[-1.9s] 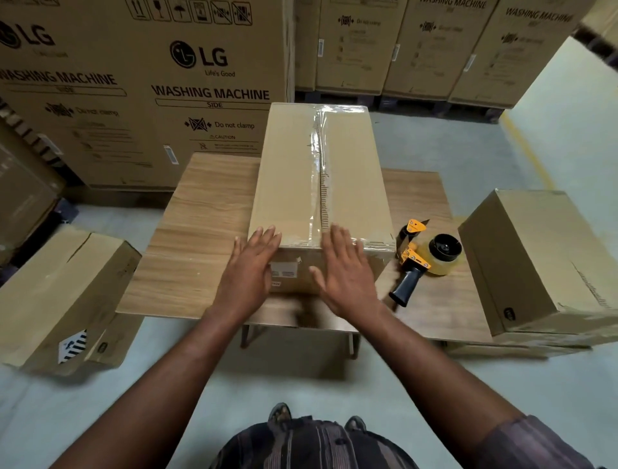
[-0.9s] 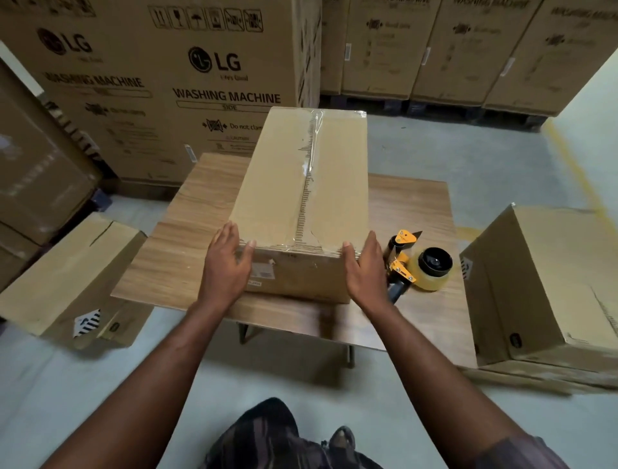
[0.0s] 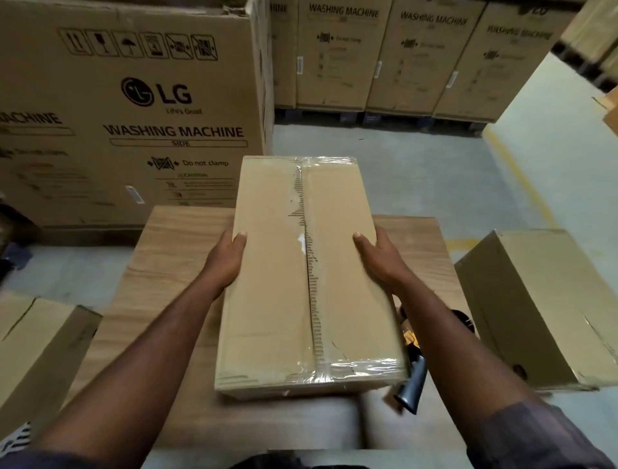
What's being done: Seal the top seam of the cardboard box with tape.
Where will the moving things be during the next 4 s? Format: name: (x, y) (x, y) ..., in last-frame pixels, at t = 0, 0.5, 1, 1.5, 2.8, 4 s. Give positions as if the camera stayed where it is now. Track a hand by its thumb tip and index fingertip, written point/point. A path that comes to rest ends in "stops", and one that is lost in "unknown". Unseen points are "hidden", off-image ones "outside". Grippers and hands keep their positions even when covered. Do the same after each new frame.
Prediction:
cardboard box with shiny tape and torn seam: (307, 266) (308, 259) (358, 265) (489, 352) outside outside
left hand: (243, 232)/(243, 230) (239, 220)/(246, 214) (300, 225)/(309, 222) (483, 340)/(487, 333) outside outside
right hand: (357, 234)/(364, 227) (361, 220)/(359, 213) (434, 215)/(421, 215) (613, 303)/(577, 297) outside outside

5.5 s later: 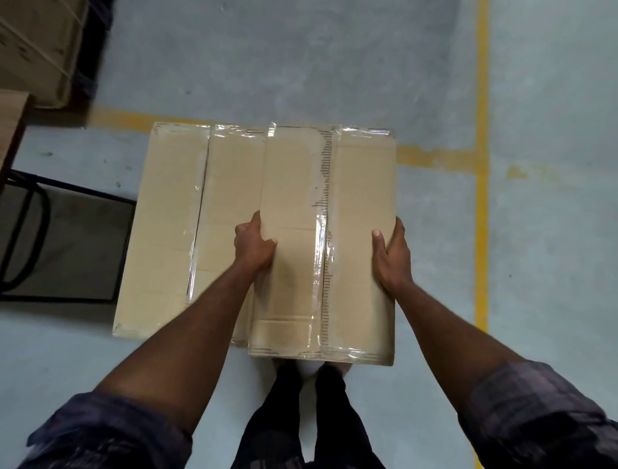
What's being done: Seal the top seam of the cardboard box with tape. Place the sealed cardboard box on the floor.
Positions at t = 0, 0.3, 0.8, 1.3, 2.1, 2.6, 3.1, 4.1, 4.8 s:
left hand: (274, 242)/(262, 216) (272, 248)/(265, 214) (274, 264)/(265, 236) (250, 335)/(233, 301) outside outside outside outside outside
right hand: (377, 231)/(392, 219) (377, 229)/(393, 222) (367, 242)/(392, 240) (310, 300)/(330, 280) outside outside outside outside outside

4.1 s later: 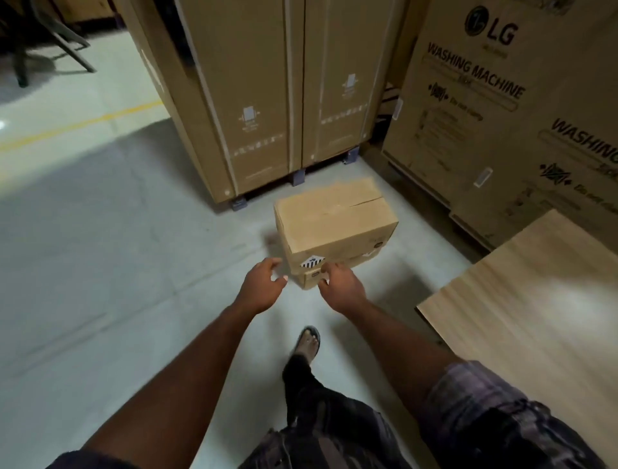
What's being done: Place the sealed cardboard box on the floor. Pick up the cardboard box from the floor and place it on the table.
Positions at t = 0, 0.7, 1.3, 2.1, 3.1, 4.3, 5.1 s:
creased cardboard box with hazard label: (335, 224) (335, 224) (335, 224) (338, 219) (352, 188) (366, 225) outside
left hand: (285, 278)/(278, 262) (323, 167)/(325, 161) (327, 170)/(334, 168) (333, 199)/(331, 190) (347, 157)/(343, 152) (357, 155)/(354, 155) outside/(597, 299)
right hand: (321, 277)/(324, 270) (351, 186)/(361, 185) (348, 193)/(360, 198) (342, 219)/(357, 237) (370, 180)/(386, 202) (410, 211)/(444, 237) outside

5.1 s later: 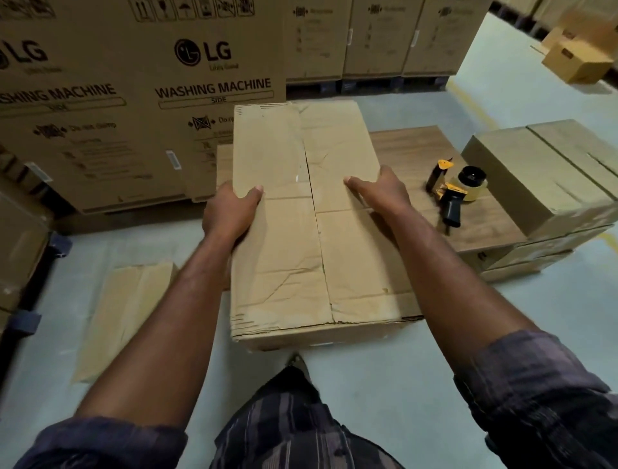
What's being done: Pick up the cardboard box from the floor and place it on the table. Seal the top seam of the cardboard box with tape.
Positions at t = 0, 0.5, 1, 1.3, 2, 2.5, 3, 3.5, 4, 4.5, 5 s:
creased cardboard box with hazard label: (316, 218) (335, 173) (357, 159) (362, 152) (345, 150) (341, 141) (331, 146) (330, 148) (335, 151) stops
left hand: (258, 184)/(244, 186) (292, 142)/(279, 149) (327, 136)/(311, 131) (338, 160)/(313, 147) (305, 161)/(294, 145) (384, 189)/(360, 154) (316, 201)/(312, 155) (308, 160)/(298, 151) (345, 165)/(350, 156) (456, 207)/(449, 200) (465, 190)/(466, 187)
right hand: (347, 175)/(369, 173) (359, 135)/(378, 137) (383, 128)/(398, 128) (397, 159)/(397, 141) (342, 179)/(339, 165) (388, 133)/(385, 124) (370, 149)/(380, 139) (407, 134)/(428, 126) (452, 161)/(454, 157) (451, 198)/(451, 212) (451, 176)/(447, 191)

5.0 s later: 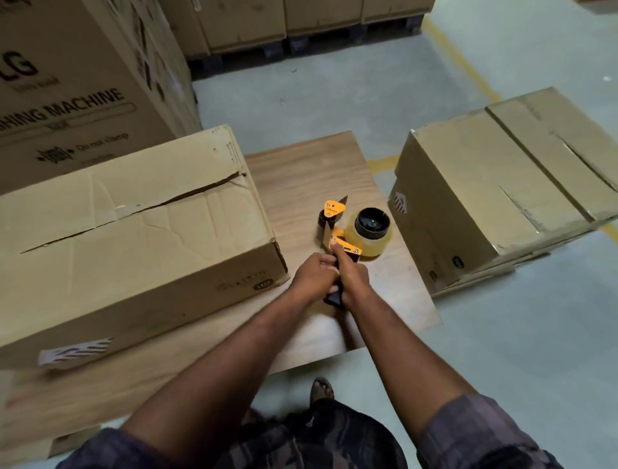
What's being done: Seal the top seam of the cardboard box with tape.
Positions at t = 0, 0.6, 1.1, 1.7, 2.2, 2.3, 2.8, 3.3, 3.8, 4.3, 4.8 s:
orange and black tape dispenser: (352, 237) (172, 113) outside outside outside outside outside outside outside (10, 214) (10, 218)
left hand: (337, 274)/(340, 267) (72, 161)/(132, 175) outside outside outside outside outside outside outside outside (11, 277)/(32, 259)
right hand: (327, 244)/(325, 264) (171, 199)/(196, 188) outside outside outside outside outside outside/(4, 241) outside/(14, 244) (64, 242)/(67, 221) (72, 241)/(88, 215)

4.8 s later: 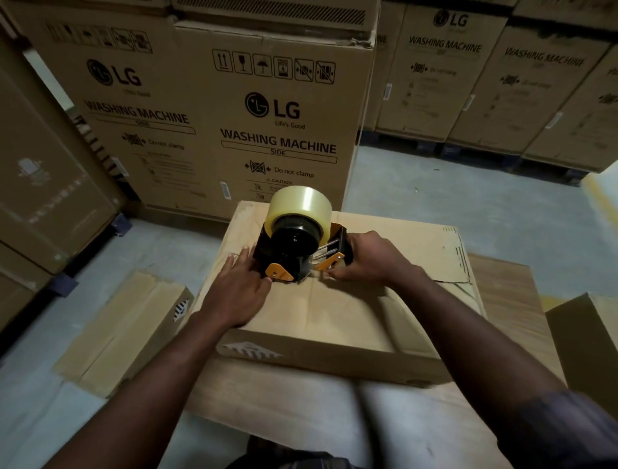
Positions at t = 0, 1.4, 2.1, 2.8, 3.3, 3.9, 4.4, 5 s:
orange and black tape dispenser: (299, 237) (434, 256) (497, 267) (518, 274) (536, 287) (520, 293) (516, 291) (528, 309)
left hand: (266, 275)/(267, 262) (380, 292)/(363, 264) (400, 293)/(378, 264) (504, 340)/(463, 291) (505, 334)/(482, 278) stops
right hand: (324, 273)/(339, 256) (458, 298)/(465, 279) (515, 312)/(523, 295) (521, 320)/(527, 312) (543, 333)/(547, 318) (539, 338)/(546, 325) (533, 335)/(536, 322) (528, 350)/(544, 360)

